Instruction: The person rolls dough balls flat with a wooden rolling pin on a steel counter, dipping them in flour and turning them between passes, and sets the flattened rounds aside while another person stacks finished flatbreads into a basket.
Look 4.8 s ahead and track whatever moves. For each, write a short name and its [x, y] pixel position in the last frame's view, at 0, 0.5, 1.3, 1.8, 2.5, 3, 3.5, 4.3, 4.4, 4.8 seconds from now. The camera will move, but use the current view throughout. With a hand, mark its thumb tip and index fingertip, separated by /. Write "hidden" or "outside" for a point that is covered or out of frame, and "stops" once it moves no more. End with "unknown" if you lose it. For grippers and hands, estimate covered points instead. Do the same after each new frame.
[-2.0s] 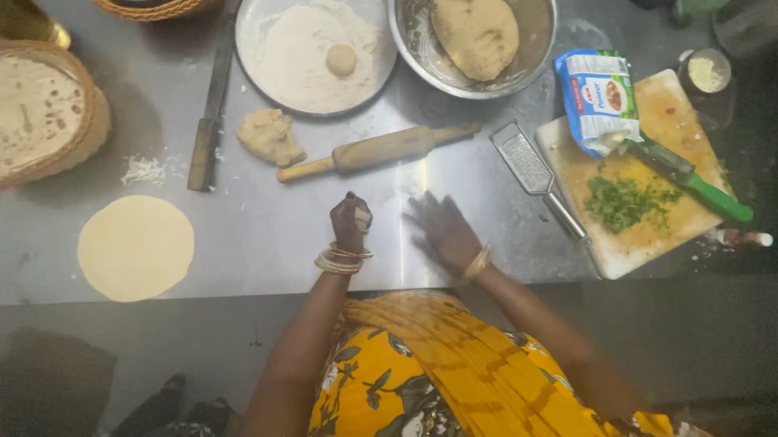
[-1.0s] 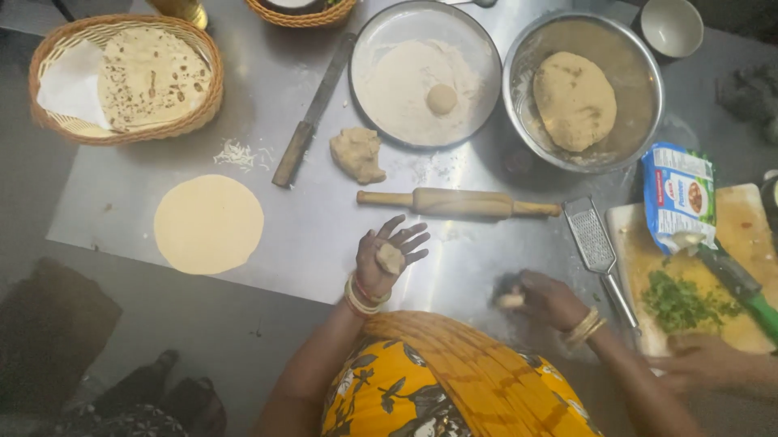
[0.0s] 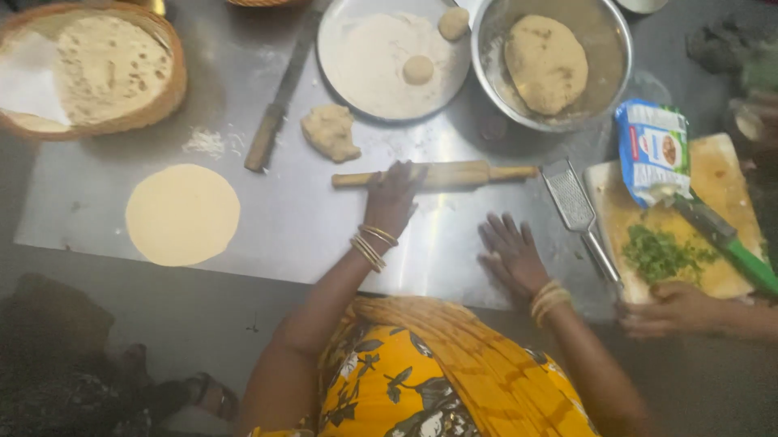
wooden rolling pin: [440, 176] [412, 188] [404, 165] [398, 169] [393, 167] [393, 167] [398, 167] [412, 188] stops
small piece of dough: [418, 70] [418, 70] [418, 70] [418, 70] [418, 70] [418, 70] [418, 70] [418, 70] [419, 54] [409, 32]
small piece of dough: hidden hidden hidden [487, 226] [487, 226] [487, 226] [487, 226] [458, 0] stops
left hand: [419, 206]/[423, 167] [374, 212]/[377, 171] [374, 199]/[370, 163] [391, 199]/[384, 165] [507, 237]/[519, 195] [552, 289]/[562, 278] [374, 209]/[349, 168] [366, 201]/[360, 175] [367, 200]/[362, 174] [369, 197]/[363, 168]
right hand: [483, 253]/[481, 223] [459, 237]/[461, 208] [478, 210]/[487, 177] [549, 179]/[530, 157] [580, 235]/[576, 226] [587, 188]/[604, 173] [462, 160]/[460, 144] [436, 26]/[439, 5] [424, 59]/[429, 45] [401, 52]/[406, 34]

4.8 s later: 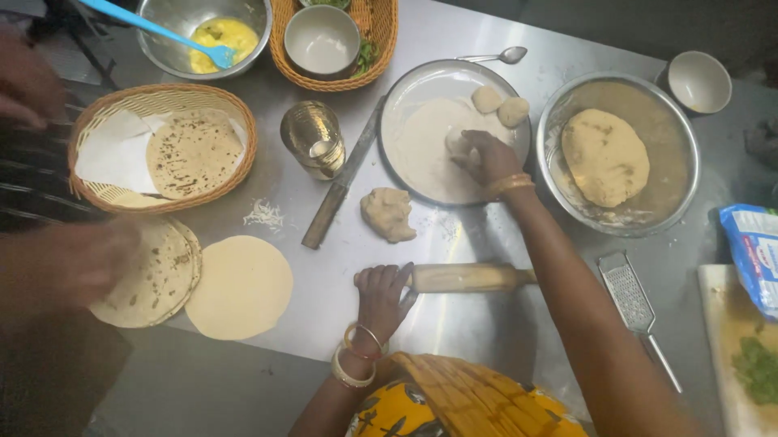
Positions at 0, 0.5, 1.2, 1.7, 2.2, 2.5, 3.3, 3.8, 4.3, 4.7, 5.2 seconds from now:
wooden rolling pin: [459, 278] [459, 278] [462, 284] [499, 335] [511, 285] [499, 285] [492, 269] [494, 275] [497, 324] [492, 302] [489, 301]
small piece of dough: [461, 143] [456, 145] [449, 152] [515, 287] [488, 299] stops
left hand: [414, 292]/[411, 265] [415, 294]/[409, 267] [428, 304]/[411, 271] [462, 346]/[439, 319] [465, 239]/[454, 228] [455, 263]/[430, 224] [446, 235]/[420, 200] [457, 261]/[430, 220] [458, 323]/[439, 288] [449, 296]/[421, 256] [444, 307]/[424, 269]
right hand: [452, 159]/[458, 142] [454, 147]/[466, 129] [454, 147]/[460, 136] [515, 287]/[513, 276] [572, 276]/[576, 291] [553, 264]/[569, 276] [545, 251]/[549, 254] [546, 265]/[553, 273] [543, 284]/[549, 289] [541, 278]/[545, 280] [537, 265]/[544, 272]

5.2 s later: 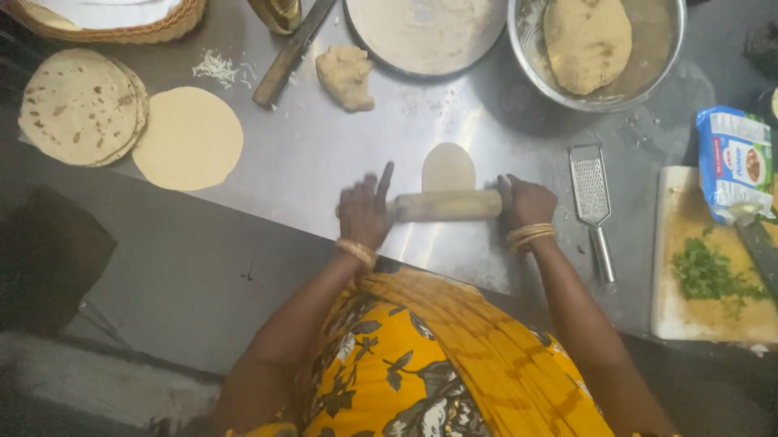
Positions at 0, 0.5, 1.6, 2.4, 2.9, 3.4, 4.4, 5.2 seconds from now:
wooden rolling pin: [447, 205] [453, 262] [441, 228] [446, 233] [446, 228] [442, 228] [449, 205] [451, 232]
small piece of dough: [449, 175] [439, 185] [440, 189] outside [459, 97] [461, 184] [444, 195] [444, 195]
left hand: [402, 205]/[387, 163] [414, 257]/[400, 234] [392, 223]/[381, 207] [395, 204]/[386, 195] [384, 205]/[379, 203] [393, 202]/[383, 197] [400, 186]/[388, 165] [409, 219]/[395, 181]
right hand: [503, 171]/[506, 179] [455, 174]/[456, 164] [488, 189]/[493, 183] [479, 1]/outside [511, 40]/[492, 27] [488, 175]/[481, 161] [509, 206]/[512, 217] [513, 207]/[515, 214]

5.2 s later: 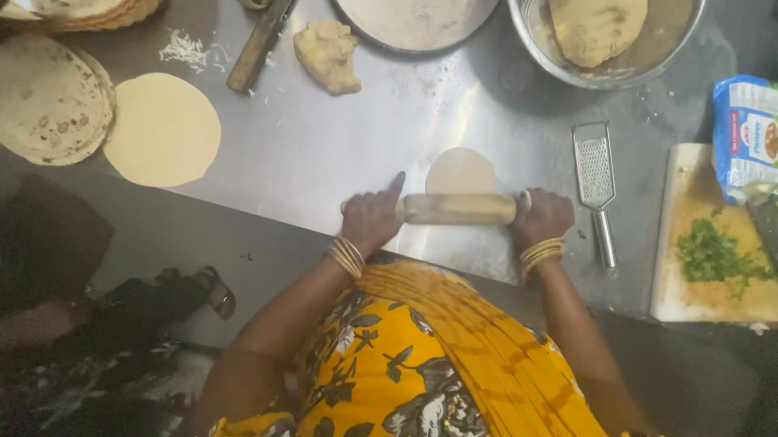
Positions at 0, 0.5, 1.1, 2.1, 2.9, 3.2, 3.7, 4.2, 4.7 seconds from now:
wooden rolling pin: [458, 209] [459, 188] [467, 131] [453, 153] [449, 230] [445, 234] [449, 234] [476, 258] [486, 154]
small piece of dough: [461, 180] [461, 180] [461, 180] [461, 180] [469, 159] outside [494, 61] [485, 184] [472, 186]
left hand: [415, 196]/[401, 155] [410, 176]/[399, 143] [419, 117]/[405, 78] [399, 107]/[379, 65] [403, 204]/[391, 178] [401, 205]/[392, 179] [392, 208]/[383, 195] [420, 230]/[418, 222] [442, 137]/[427, 113]
right hand: [524, 184]/[525, 192] [520, 176]/[523, 188] [526, 137]/[530, 153] [511, 116]/[521, 128] [487, 132]/[485, 123] outside [539, 112]/[508, 89] [525, 173]/[531, 160] [547, 173]/[548, 187]

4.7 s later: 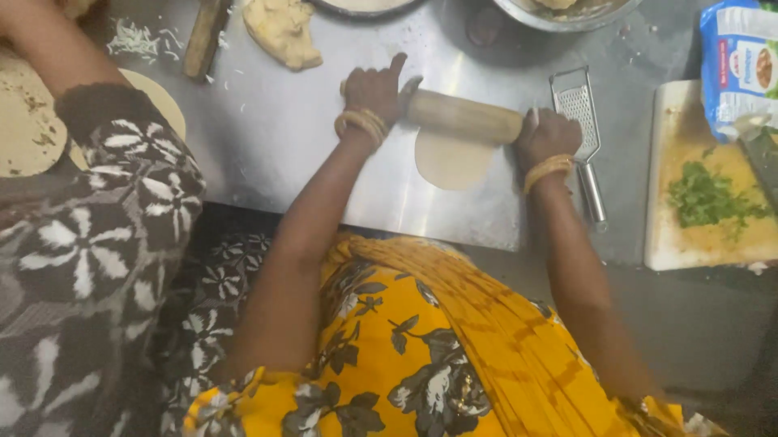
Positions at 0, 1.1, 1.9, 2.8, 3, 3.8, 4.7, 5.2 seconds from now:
wooden rolling pin: [464, 117] [460, 177] [448, 102] [442, 209] [451, 212] [448, 211] [448, 208] [453, 215]
small piece of dough: [456, 149] [456, 149] [456, 149] [456, 150] [470, 136] [444, 120] [440, 118] [444, 130]
left hand: [418, 102]/[400, 78] [410, 164]/[395, 132] [402, 55]/[378, 2] [399, 180]/[396, 154] [406, 181]/[402, 160] [397, 177]/[398, 169] [412, 179]/[412, 156] [376, 120]/[377, 101]
right hand: [527, 131]/[529, 146] [518, 144]/[522, 156] [506, 57]/[521, 73] [475, 132]/[462, 121] [496, 80]/[494, 73] [483, 95]/[488, 75] [480, 90]/[486, 70] [486, 100]/[492, 81]

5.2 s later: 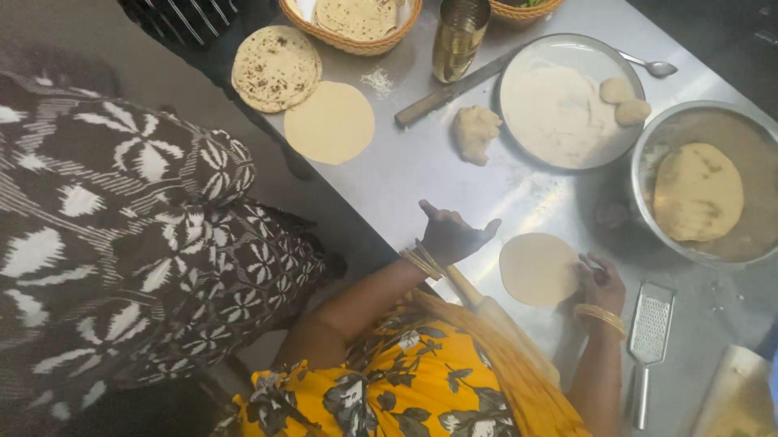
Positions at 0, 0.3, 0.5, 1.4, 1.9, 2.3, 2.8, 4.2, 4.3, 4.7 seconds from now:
wooden rolling pin: [515, 340] [515, 340] [515, 340] [529, 362] [563, 282] [528, 320] [506, 326] [506, 318] [508, 324] [517, 359]
small piece of dough: [539, 269] [539, 272] [537, 272] [553, 289] [563, 290] [563, 290] [560, 293] [562, 257] [562, 263] [549, 282]
left hand: [488, 234]/[497, 221] [497, 261]/[506, 248] [487, 311]/[522, 283] [488, 346]/[482, 315] [546, 208]/[538, 196] [488, 290]/[491, 262] [473, 284]/[468, 267] [475, 269]/[469, 262] [480, 276]/[476, 267] [490, 307]/[486, 295]
right hand: [580, 268]/[590, 257] [578, 269]/[589, 256] [580, 269]/[590, 257] [574, 314]/[615, 289] [637, 280]/[645, 283] [588, 328]/[591, 327] [578, 278]/[583, 278] [563, 306]/[551, 287] [551, 310]/[545, 293] [570, 291]/[595, 271]

